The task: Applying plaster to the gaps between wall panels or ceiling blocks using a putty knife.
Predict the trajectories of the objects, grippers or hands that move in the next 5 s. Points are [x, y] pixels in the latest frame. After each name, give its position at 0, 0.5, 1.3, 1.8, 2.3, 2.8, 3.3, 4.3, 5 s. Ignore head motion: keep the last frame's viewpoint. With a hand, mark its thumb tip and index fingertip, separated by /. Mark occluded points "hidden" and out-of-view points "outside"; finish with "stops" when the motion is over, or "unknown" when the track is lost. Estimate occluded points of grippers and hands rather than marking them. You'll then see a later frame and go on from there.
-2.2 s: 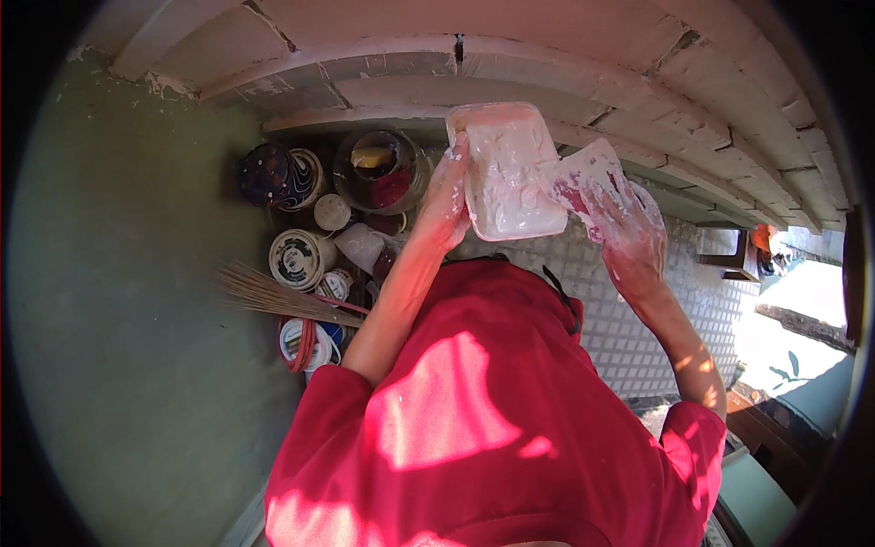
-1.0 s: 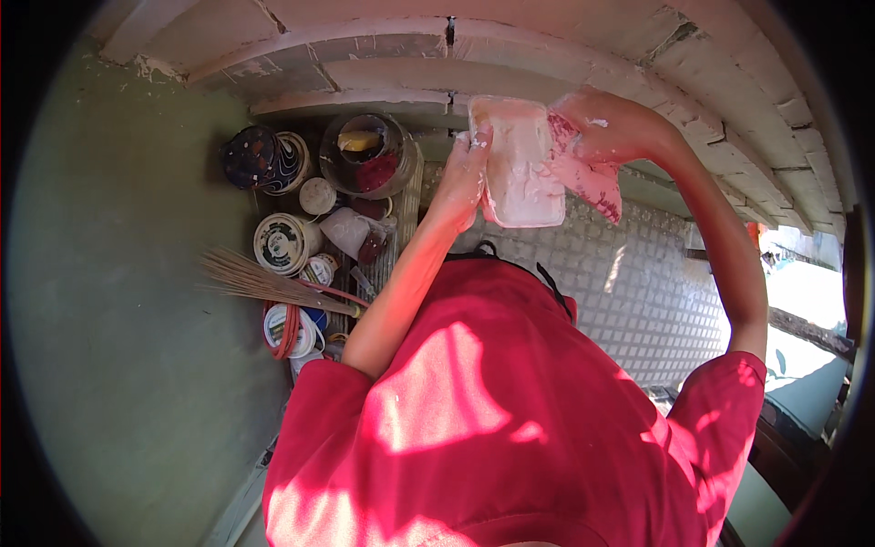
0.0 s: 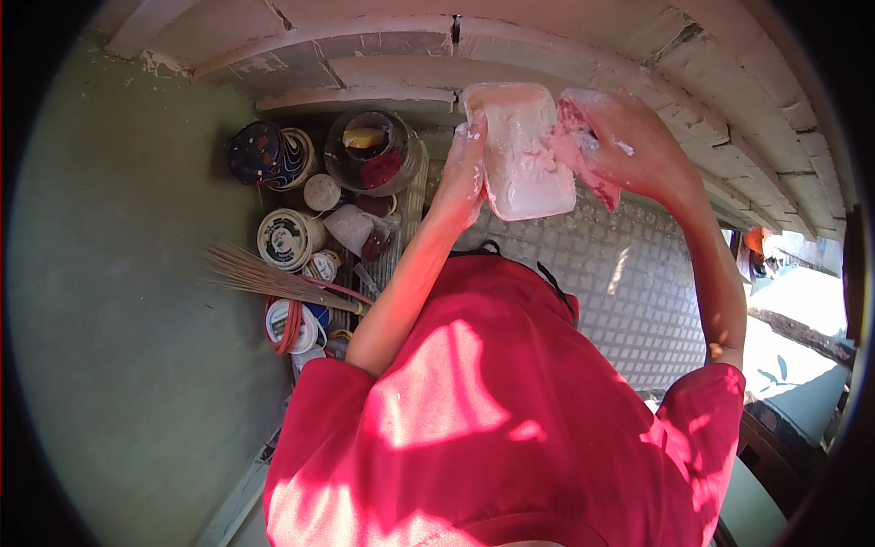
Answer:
plaster-covered red putty knife: [578, 148] [558, 134] [567, 136] [532, 147] [554, 143] [533, 151] [549, 145] [542, 151] [552, 152]
right hand: [577, 147]/[578, 117] [571, 128]/[569, 104] [584, 134]/[580, 114] [551, 148]/[549, 125] [575, 144]/[576, 121] [551, 155]/[549, 122] [576, 149]/[576, 122] [561, 154]/[563, 132] [564, 161]/[566, 135]

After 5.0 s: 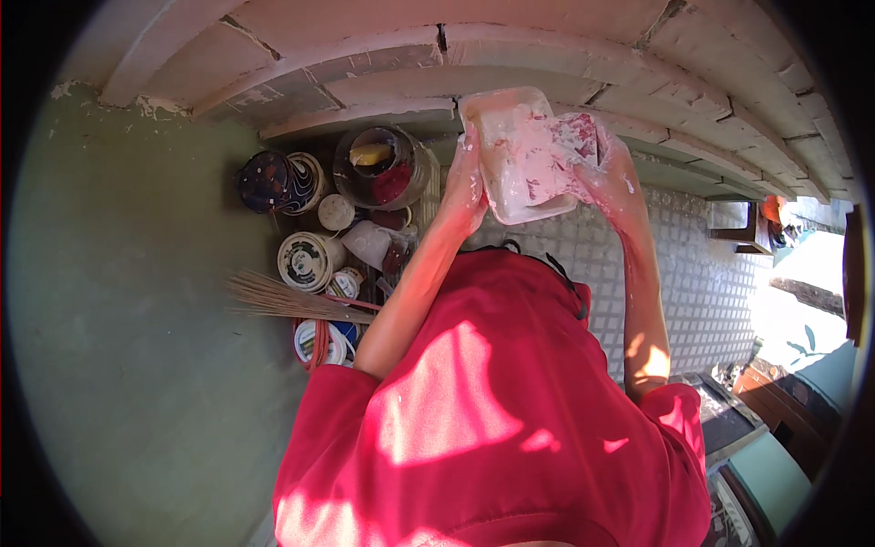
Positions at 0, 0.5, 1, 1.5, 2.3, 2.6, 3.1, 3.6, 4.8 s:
rectangular plastic plaster tub: [515, 156] [510, 156] [513, 160] [506, 155] [489, 148] [475, 141] [425, 193] [403, 217] [403, 234]
plaster-covered red putty knife: [554, 152] [558, 143] [542, 145] [557, 137] [517, 158] [516, 90] [495, 74] [494, 91] [523, 77]
left hand: [468, 127]/[495, 124] [459, 127]/[489, 127] [461, 128]/[491, 128] [455, 124]/[486, 126] [448, 119]/[483, 121] [430, 114]/[463, 108] [387, 173]/[420, 170] [364, 200]/[393, 196] [365, 219]/[393, 212]
right hand: [567, 160]/[566, 133] [570, 165]/[568, 148] [554, 161]/[554, 144] [570, 159]/[571, 138] [528, 192]/[520, 167] [519, 123]/[509, 93] [492, 100]/[484, 75] [489, 115]/[486, 93] [515, 104]/[514, 83]

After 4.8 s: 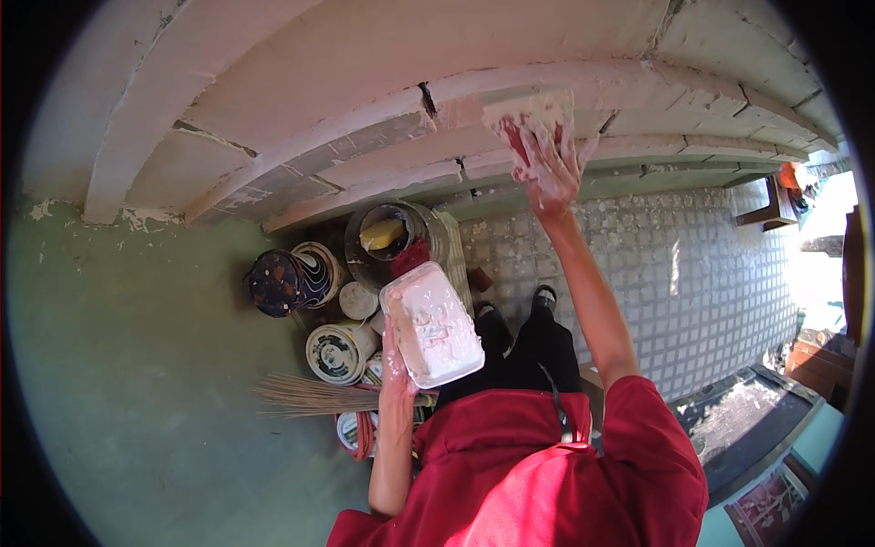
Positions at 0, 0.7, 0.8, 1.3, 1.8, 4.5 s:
rectangular plastic plaster tub: [432, 325] hidden hidden hidden [428, 333] [390, 366]
plaster-covered red putty knife: [530, 126] [537, 136] [545, 145] [518, 124] [497, 129] [476, 175]
right hand: [529, 159]/[522, 135] [543, 160]/[533, 133] [551, 173]/[544, 146] [510, 164]/[512, 124] [490, 159]/[498, 120] [467, 189]/[474, 166]

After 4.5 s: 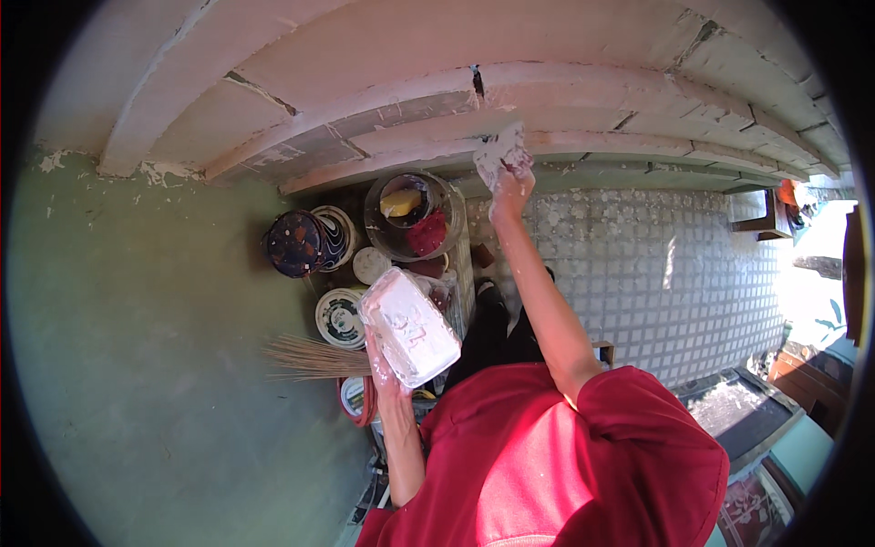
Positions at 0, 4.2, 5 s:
rectangular plastic plaster tub: [410, 328] hidden [428, 317]
plaster-covered red putty knife: [503, 155] [580, 121] [536, 125]
right hand: [493, 167]/[501, 146] [563, 147]/[580, 112] [523, 148]/[535, 111]

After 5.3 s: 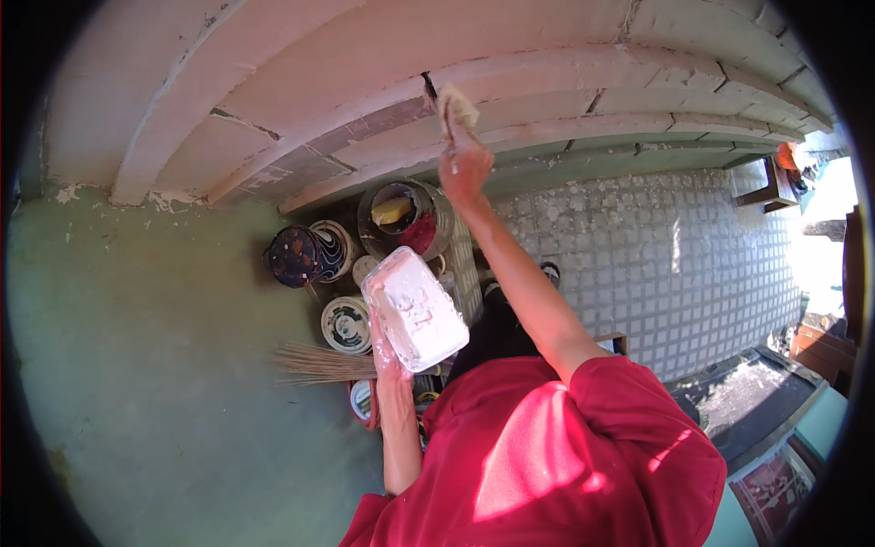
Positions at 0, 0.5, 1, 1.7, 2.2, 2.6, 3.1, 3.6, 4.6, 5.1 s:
rectangular plastic plaster tub: hidden hidden hidden hidden [458, 257] [519, 232] [551, 222] [546, 210] [472, 233] [461, 240]
plaster-covered red putty knife: [457, 115] [477, 107] [477, 119] [472, 114] [544, 154] [547, 234] [567, 207] [595, 178] [568, 116] [523, 103]
right hand: [455, 144]/[457, 106] [463, 129]/[479, 94] [461, 155]/[466, 115] [475, 141]/[481, 104] [557, 183]/[547, 163] [561, 227]/[557, 213] [582, 202]/[573, 188] [618, 186]/[600, 163] [558, 139]/[562, 110] [522, 113]/[530, 91]

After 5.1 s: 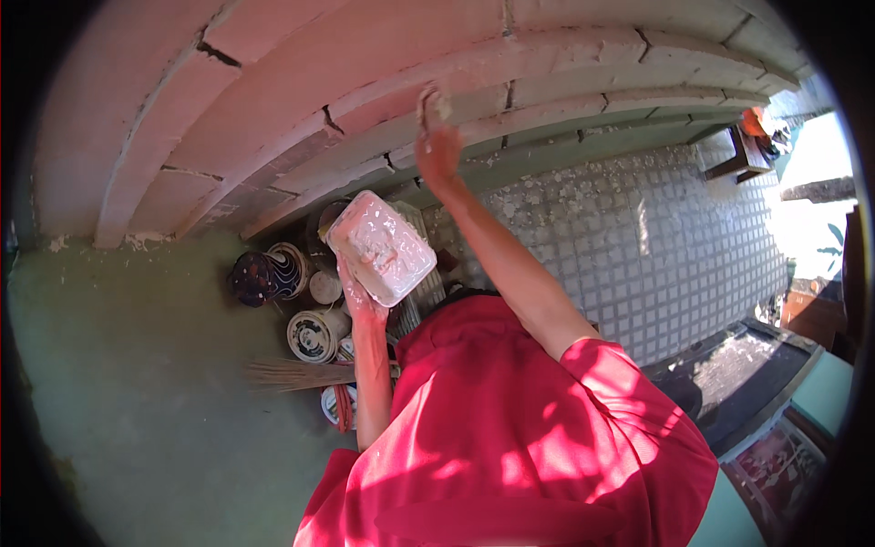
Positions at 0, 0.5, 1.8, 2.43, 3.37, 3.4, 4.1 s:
rectangular plastic plaster tub: [381, 249] [386, 252] [364, 270] [354, 278] [359, 268] [358, 270] [374, 265]
plaster-covered red putty knife: [433, 112] [479, 97] [461, 117] [417, 136] [428, 120] [429, 120] [477, 90]
left hand: [339, 252]/[357, 233] [339, 258]/[357, 234] [320, 279]/[338, 253] [310, 285]/[328, 258] [312, 277]/[332, 250] [312, 277]/[332, 250] [328, 272]/[347, 247]
right hand: [434, 122]/[440, 100] [474, 111]/[479, 83] [454, 131]/[460, 105] [426, 149]/[424, 123] [438, 138]/[434, 105] [434, 140]/[427, 106] [479, 115]/[481, 82]

